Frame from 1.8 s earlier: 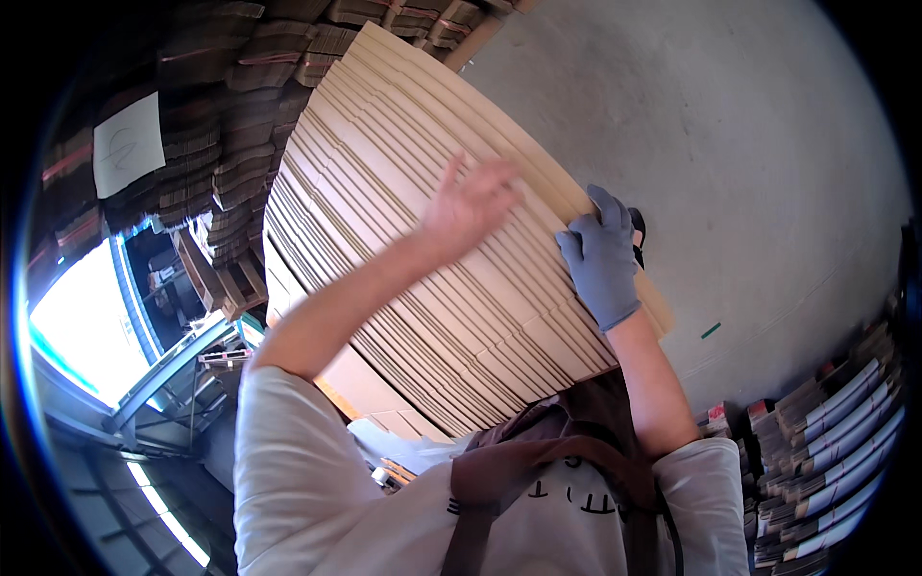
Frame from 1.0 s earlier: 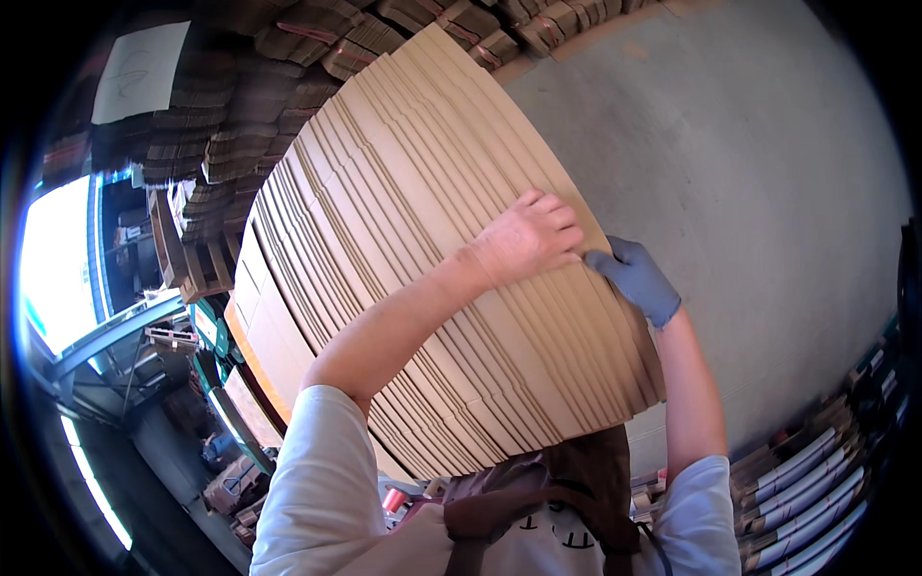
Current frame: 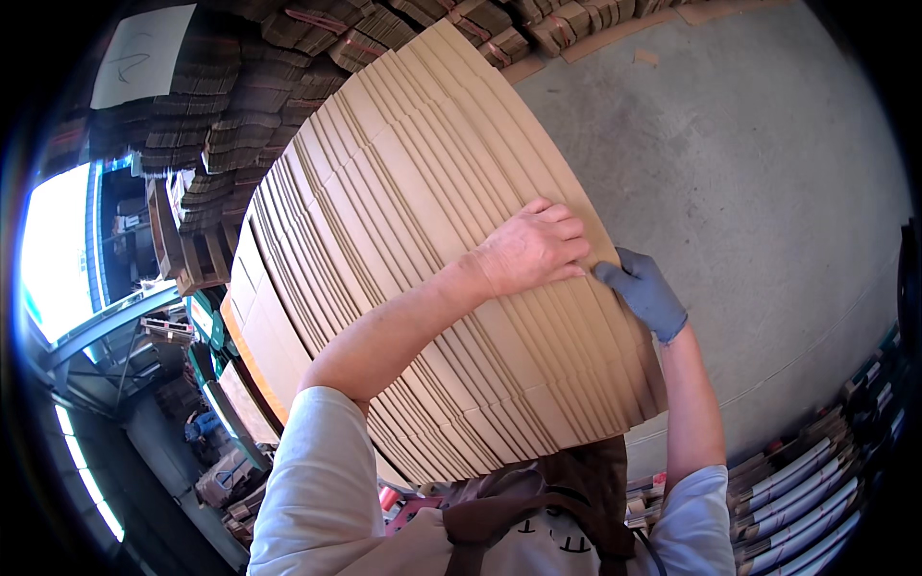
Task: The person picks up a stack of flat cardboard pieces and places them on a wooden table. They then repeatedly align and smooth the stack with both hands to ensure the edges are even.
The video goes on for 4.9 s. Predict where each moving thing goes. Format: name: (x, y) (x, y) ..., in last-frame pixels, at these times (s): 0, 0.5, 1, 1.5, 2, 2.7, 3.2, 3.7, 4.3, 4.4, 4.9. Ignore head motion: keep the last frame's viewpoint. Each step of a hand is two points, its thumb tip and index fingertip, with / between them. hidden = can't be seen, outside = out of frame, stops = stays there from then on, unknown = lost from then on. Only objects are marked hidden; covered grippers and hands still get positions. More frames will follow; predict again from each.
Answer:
stack of flat brown cardboard sheets: (439, 266) (467, 285) (466, 289) (444, 275) (434, 270) (432, 269) (429, 271) (463, 297) (438, 288) (433, 289) (463, 257)
left hand: (576, 278)/(573, 258) (571, 271)/(567, 253) (571, 270)/(566, 253) (563, 255)/(555, 239) (547, 237)/(536, 224) (545, 240)/(533, 227) (540, 239)/(531, 225) (537, 233)/(528, 220) (544, 230)/(534, 213) (544, 231)/(533, 215) (481, 125)/(480, 105)
right hand: (600, 270)/(590, 261) (646, 256)/(633, 267) (612, 296)/(621, 302) (588, 283)/(617, 265) (568, 243)/(583, 231) (567, 246)/(583, 233) (566, 244)/(583, 232) (672, 304)/(677, 304) (587, 366)/(599, 360) (584, 364)/(596, 358) (623, 424)/(600, 425)

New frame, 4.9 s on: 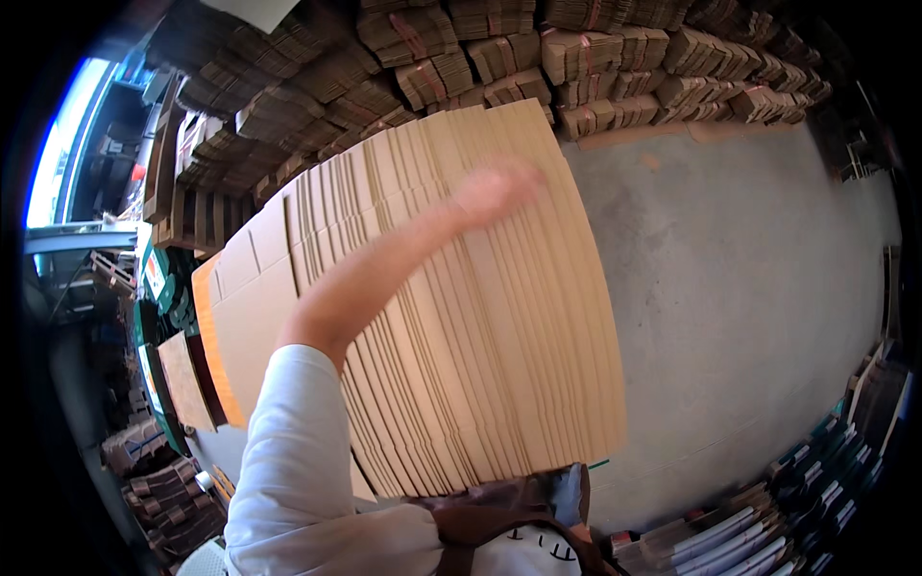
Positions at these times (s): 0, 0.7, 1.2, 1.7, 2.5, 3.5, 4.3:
stack of flat brown cardboard sheets: (458, 295) (462, 284) (455, 287) (447, 289) (467, 316) (461, 297) (452, 285)
left hand: (535, 194)/(537, 177) (475, 95)/(464, 107) (439, 94)/(431, 101) (411, 115)/(409, 124) (531, 306)/(549, 295) (547, 319)/(546, 307) (549, 323)/(547, 310)
right hand: (577, 463)/(554, 462) (561, 464)/(540, 443) (560, 460)/(541, 441) (557, 464)/(542, 449) (576, 329)/(609, 296) (554, 321)/(584, 274) (550, 319)/(583, 263)

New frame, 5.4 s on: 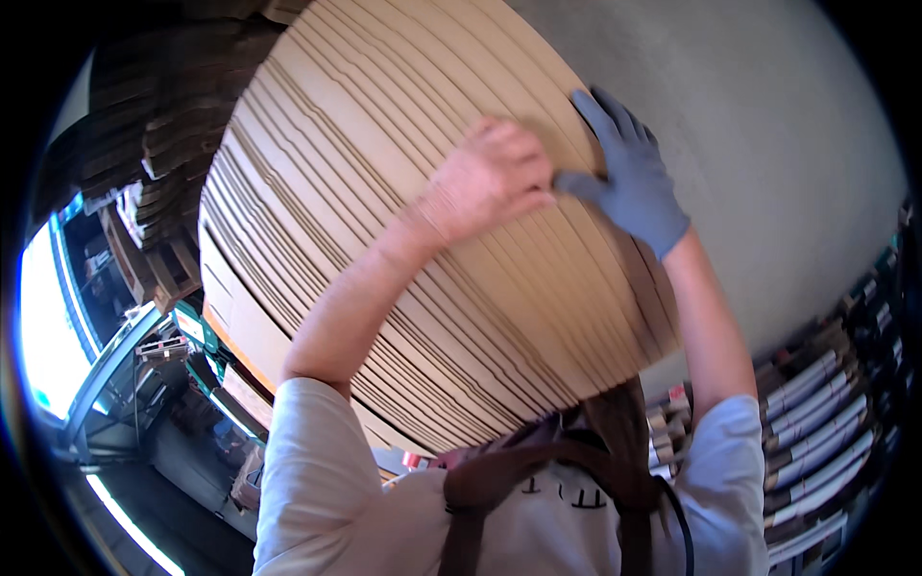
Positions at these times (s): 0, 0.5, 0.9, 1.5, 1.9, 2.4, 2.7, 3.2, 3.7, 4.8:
stack of flat brown cardboard sheets: (425, 223) (442, 237) (451, 236) (463, 232) (446, 236) (451, 245) (427, 233) (423, 226) (409, 227) (448, 238)
left hand: (548, 202)/(535, 185) (545, 197)/(531, 177) (543, 197)/(531, 179) (541, 201)/(531, 179) (542, 196)/(530, 178) (556, 214)/(559, 203) (603, 310)/(612, 289) (582, 242)/(581, 221) (570, 222)/(562, 200) (557, 218)/(552, 195)
right hand: (561, 180)/(585, 98) (569, 200)/(605, 136) (568, 198)/(602, 135) (566, 201)/(602, 137) (592, 182)/(619, 130) (630, 266)/(684, 222) (628, 264)/(686, 218) (611, 215)/(653, 163) (587, 192)/(613, 134) (672, 282)/(678, 275)

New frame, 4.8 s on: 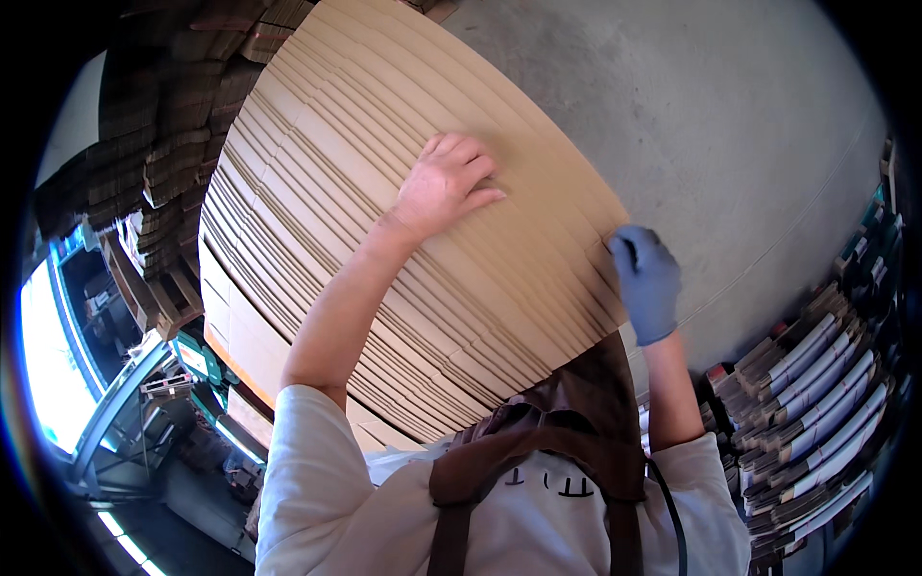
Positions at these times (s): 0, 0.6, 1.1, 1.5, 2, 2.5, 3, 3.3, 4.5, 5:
stack of flat brown cardboard sheets: (406, 223) (396, 217) (394, 214) (390, 212) (396, 210) (396, 215) (394, 225) (392, 230) (380, 223) (380, 225)
left hand: (498, 196)/(489, 176) (481, 176)/(490, 149) (486, 178)/(486, 158) (491, 176)/(484, 159) (490, 168)/(481, 156) (489, 168)/(486, 154) (458, 211)/(459, 194) (471, 201)/(469, 183) (486, 200)/(473, 178) (485, 203)/(472, 182)
right hand: (618, 240)/(624, 234) (569, 255)/(580, 246) (564, 247)/(576, 245) (565, 247)/(578, 250) (568, 242)/(580, 246) (567, 239)/(579, 244) (604, 215)/(619, 209) (512, 189)/(518, 144) (507, 180)/(509, 136) unknown

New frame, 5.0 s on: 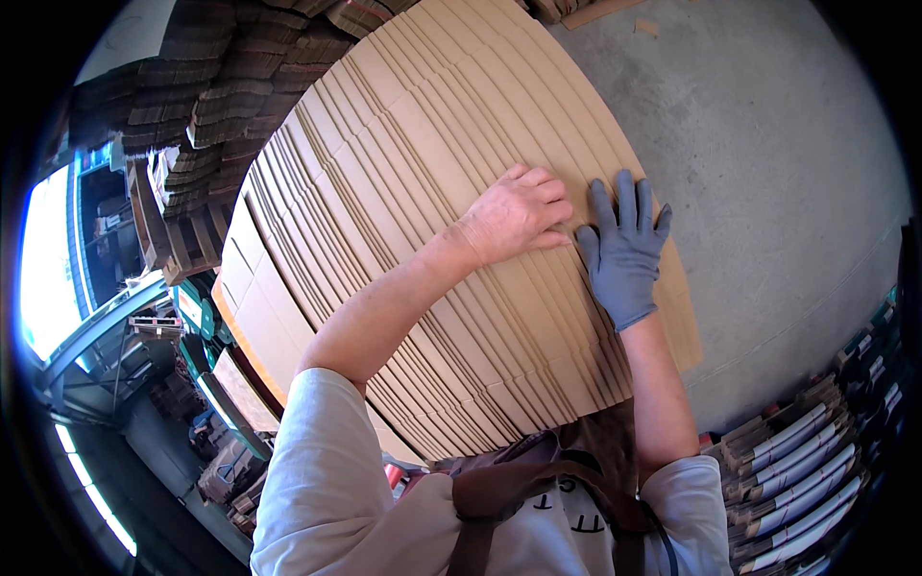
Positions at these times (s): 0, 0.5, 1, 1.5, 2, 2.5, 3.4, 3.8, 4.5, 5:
stack of flat brown cardboard sheets: (451, 239) (454, 237) (454, 238) (453, 236) (479, 268) (495, 278) (502, 270) (504, 269) (496, 272) (484, 272)
left hand: (561, 245)/(555, 221) (555, 229)/(547, 206) (535, 175)/(519, 153) (532, 174)/(517, 155) (530, 162)/(521, 143) (549, 251)/(552, 218) (557, 243)/(560, 211) (557, 243)/(558, 210) (551, 237)/(553, 206) (547, 235)/(551, 207)

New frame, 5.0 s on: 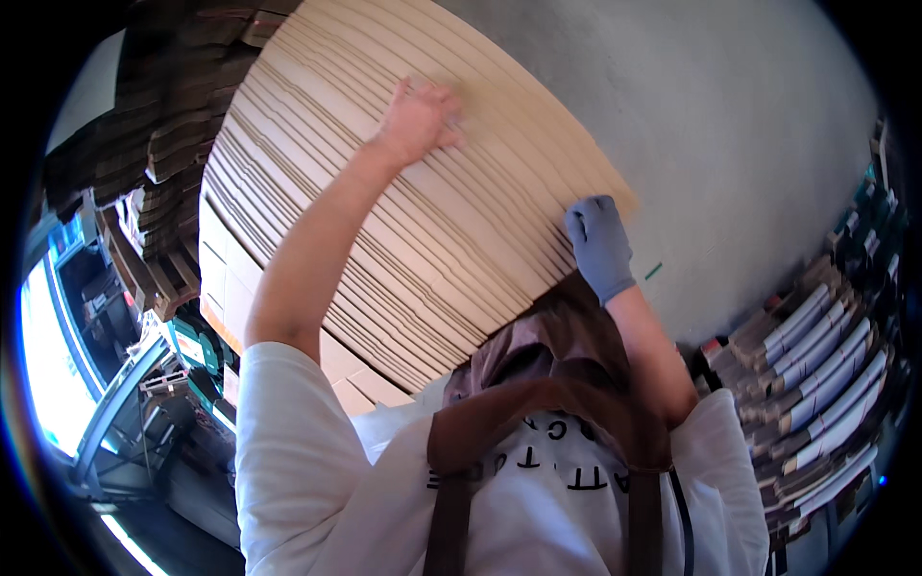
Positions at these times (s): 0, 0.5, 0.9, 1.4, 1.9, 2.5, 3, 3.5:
stack of flat brown cardboard sheets: (406, 184) (387, 184) (377, 175) stops
left hand: (456, 140)/(451, 115) (426, 140)/(416, 118) (435, 139)/(423, 112) (444, 135)/(429, 110) stops
right hand: (571, 219)/(577, 214) (459, 123)/(460, 84) (444, 101)/(441, 65) (454, 103)/(448, 64) stops

